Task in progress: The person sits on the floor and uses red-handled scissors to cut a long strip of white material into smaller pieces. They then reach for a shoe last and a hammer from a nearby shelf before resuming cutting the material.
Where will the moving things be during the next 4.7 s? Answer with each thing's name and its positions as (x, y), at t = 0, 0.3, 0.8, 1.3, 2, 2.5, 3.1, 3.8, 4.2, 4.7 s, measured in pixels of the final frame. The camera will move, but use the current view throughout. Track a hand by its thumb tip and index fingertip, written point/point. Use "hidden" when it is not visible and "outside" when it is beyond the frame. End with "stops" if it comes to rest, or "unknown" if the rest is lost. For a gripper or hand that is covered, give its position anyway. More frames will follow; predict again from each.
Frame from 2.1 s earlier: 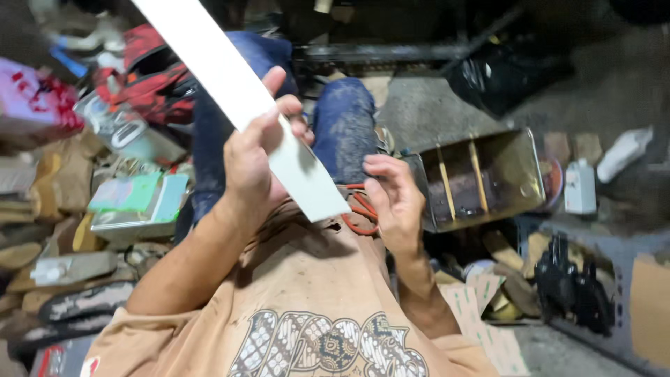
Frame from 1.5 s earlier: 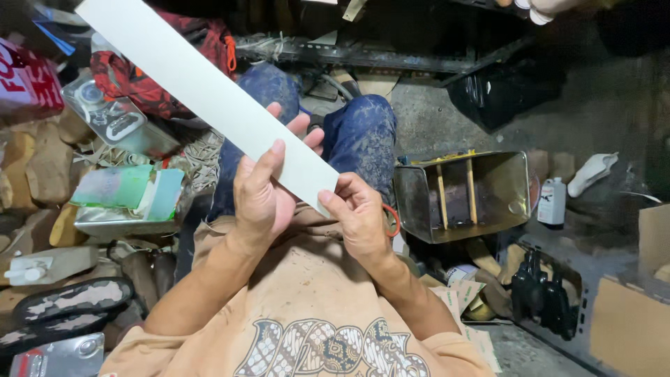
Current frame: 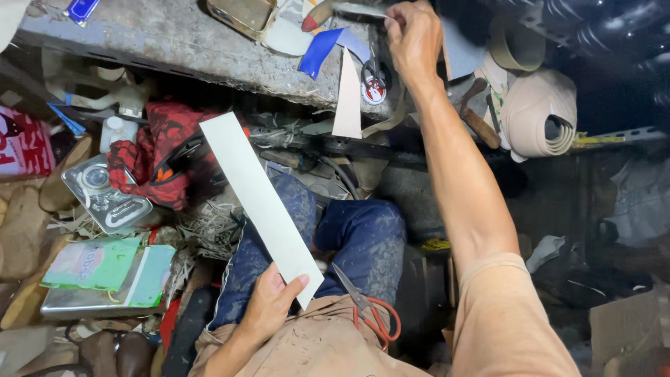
long white strip of material: (261, 207) (268, 212) (268, 221) (278, 222) (288, 219) (285, 221) (290, 222) (284, 231) (329, 278) (224, 254)
curved greyish template piece: (359, 10) (368, 27) (382, 90) (356, 262) (322, 282) (319, 285) (322, 287) (333, 299) (332, 303) (223, 248)
red-handled scissors: (363, 304) (363, 304) (363, 304) (363, 304) (363, 304) (363, 304) (363, 304) (363, 304) (363, 304) (354, 317)
left hand: (306, 282)/(305, 269) (310, 285)/(308, 268) (313, 293)/(314, 281) (329, 295)/(327, 292) (331, 306)/(335, 292) (330, 298)/(332, 292) (340, 302)/(340, 309) (344, 314)/(343, 319) (325, 313)/(319, 305) (232, 241)/(233, 243)
right hand: (392, 25)/(388, 20) (398, 49)/(391, 46) (401, 84)/(414, 81) (366, 272)/(365, 252) (334, 283)/(332, 268) (366, 276)/(357, 268) (347, 309)/(347, 299) (365, 319)/(361, 306) (364, 328)/(368, 310) (377, 355)/(390, 335)

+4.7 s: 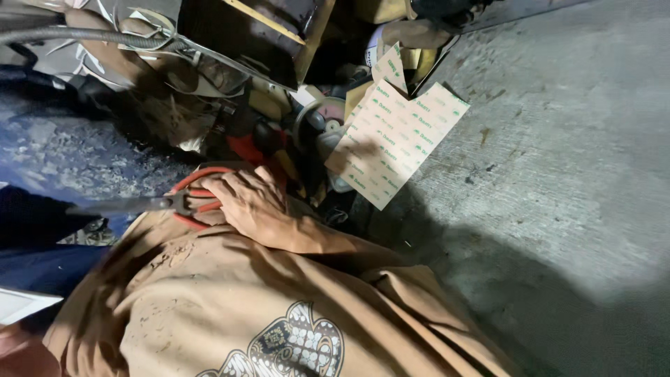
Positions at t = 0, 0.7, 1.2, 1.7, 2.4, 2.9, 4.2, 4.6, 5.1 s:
long white strip of material: (26, 304) outside outside outside outside outside outside outside outside
curved greyish template piece: (10, 307) outside outside outside outside outside outside outside outside
red-handled scissors: (176, 202) (89, 289) outside outside outside outside outside outside outside
left hand: (11, 289)/(11, 292) outside outside outside outside outside outside outside outside
right hand: (224, 210)/(204, 187) (160, 298)/(183, 263) (99, 338)/(90, 311) (68, 366)/(87, 344) (65, 363)/(88, 336) (83, 358)/(95, 332) (94, 373)/(112, 344) outside/(115, 348) (104, 343)/(137, 316)

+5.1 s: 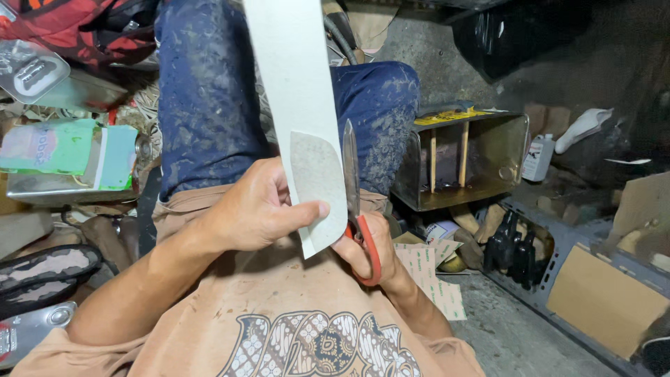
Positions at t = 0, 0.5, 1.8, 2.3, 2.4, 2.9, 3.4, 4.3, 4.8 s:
long white strip of material: (293, 63) (289, 60) (308, 74) (328, 79) (330, 84) (335, 85) (266, 69) (236, 122) (214, 93)
curved greyish template piece: (318, 186) (314, 180) (322, 199) (325, 212) (324, 215) (308, 219) (262, 216) (228, 224) (186, 189)
red-handled scissors: (356, 213) (350, 219) (352, 215) (355, 220) (355, 218) (349, 214) (314, 205) (259, 191) (308, 211)
left hand: (325, 214)/(337, 197) (321, 208)/(335, 189) (324, 230)/(339, 210) (324, 234)/(337, 219) (323, 233)/(334, 221) (315, 241)/(314, 232) (267, 239)/(265, 232) (233, 249)/(247, 229) (216, 215)/(216, 195)
right hand: (336, 243)/(348, 246) (330, 259)/(334, 247) (321, 240)/(341, 241) (333, 250)/(352, 250) (330, 249)/(348, 246) (336, 253)/(342, 242) (309, 244)/(319, 241) (267, 228)/(285, 221) (306, 268)/(298, 241)

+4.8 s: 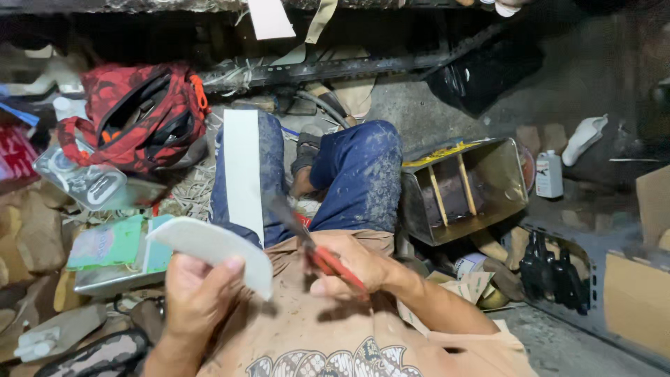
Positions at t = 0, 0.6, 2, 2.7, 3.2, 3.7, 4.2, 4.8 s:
curved greyish template piece: (215, 247) (324, 235) (270, 169) (278, 171) (295, 183) (304, 194) (314, 206) (321, 222)
red-handled scissors: (311, 247) (374, 184) (335, 244) (334, 244) (340, 242) stops
curved white cut-out piece: (217, 239) (336, 243) (272, 164) (275, 166) (292, 178) (301, 187) (310, 198) (316, 213)
left hand: (239, 265)/(239, 249) (329, 258)/(324, 232) (290, 194)/(283, 181) (293, 198)/(285, 185) (307, 208)/(304, 194) (316, 217)/(313, 208) (323, 228)/(319, 216) (327, 242)/(322, 233)
right hand: (315, 295)/(309, 276) (343, 216)/(343, 209) (332, 279)/(327, 265) (330, 278)/(329, 266) (334, 275)/(331, 267) (337, 278)/(334, 270) (339, 277)/(338, 270) (333, 269)/(333, 260)

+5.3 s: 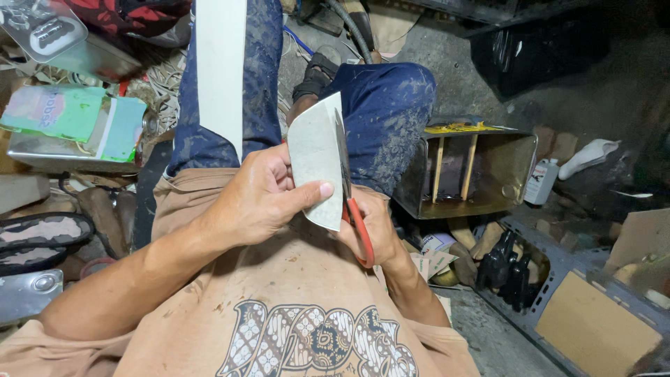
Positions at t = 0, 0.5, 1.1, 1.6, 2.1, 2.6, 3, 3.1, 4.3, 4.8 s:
long white strip of material: (221, 65) (221, 65) (221, 65) (221, 65) (221, 65) (207, 29) (185, 49) (228, 64) (258, 85) (247, 83)
curved greyish template piece: (317, 168) (323, 185) (322, 185) (374, 151) (374, 151) (372, 155) (411, 125) (400, 125) (323, 142) (374, 121)
red-handled scissors: (349, 197) (351, 184) (364, 170) (425, 155) (360, 207) stops
curved white cut-out piece: (323, 159) (324, 172) (324, 187) (235, 40) hidden hidden hidden hidden hidden hidden
left hand: (329, 196)/(331, 177) (337, 216)/(340, 197) (338, 212)/(336, 195) (236, 59)/(245, 55) unknown
right hand: (325, 222)/(328, 215) (327, 206)/(338, 212) (341, 192)/(347, 202) (394, 172)/(405, 177) (366, 240)/(376, 226) (376, 153)/(360, 145) (427, 146)/(436, 121) (413, 152)/(418, 136) (321, 181)/(325, 179) (385, 159)/(402, 130)

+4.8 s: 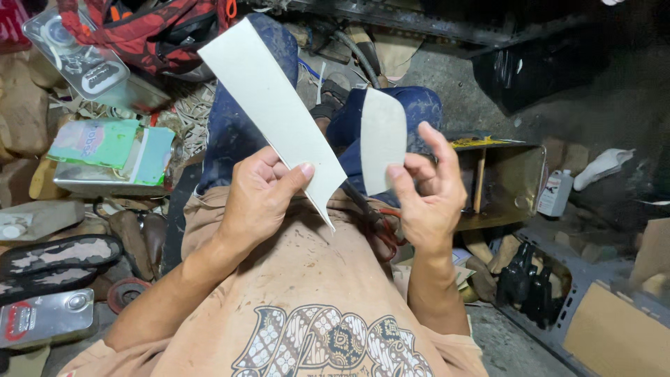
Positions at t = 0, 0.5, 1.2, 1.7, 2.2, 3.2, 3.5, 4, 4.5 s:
long white strip of material: (274, 113) (289, 108) (288, 110) (281, 112) (274, 118) (175, 59) (202, 78) (206, 82) (219, 93)
curved greyish template piece: (383, 140) (316, 157) (317, 160) (311, 160) (310, 164) (268, 84) (281, 101) (283, 105) (290, 122)
red-handled scissors: (375, 218) (375, 218) (375, 218) (375, 218) (368, 210) (356, 194) (355, 184) stops
left hand: (314, 171)/(312, 166) (323, 181)/(330, 174) (327, 187)/(334, 173) (328, 179)/(328, 175) (330, 182)/(324, 182) (300, 98)/(299, 90) (313, 115)/(311, 104) (313, 121)/(316, 118) (320, 135)/(322, 143)
right hand: (394, 174)/(409, 147) (340, 172)/(345, 154) (342, 171)/(343, 152) (376, 161)/(368, 146) (352, 190)/(352, 171) (334, 222)/(339, 212) (333, 215)/(333, 200) (332, 211)/(345, 219) (336, 215)/(343, 220)

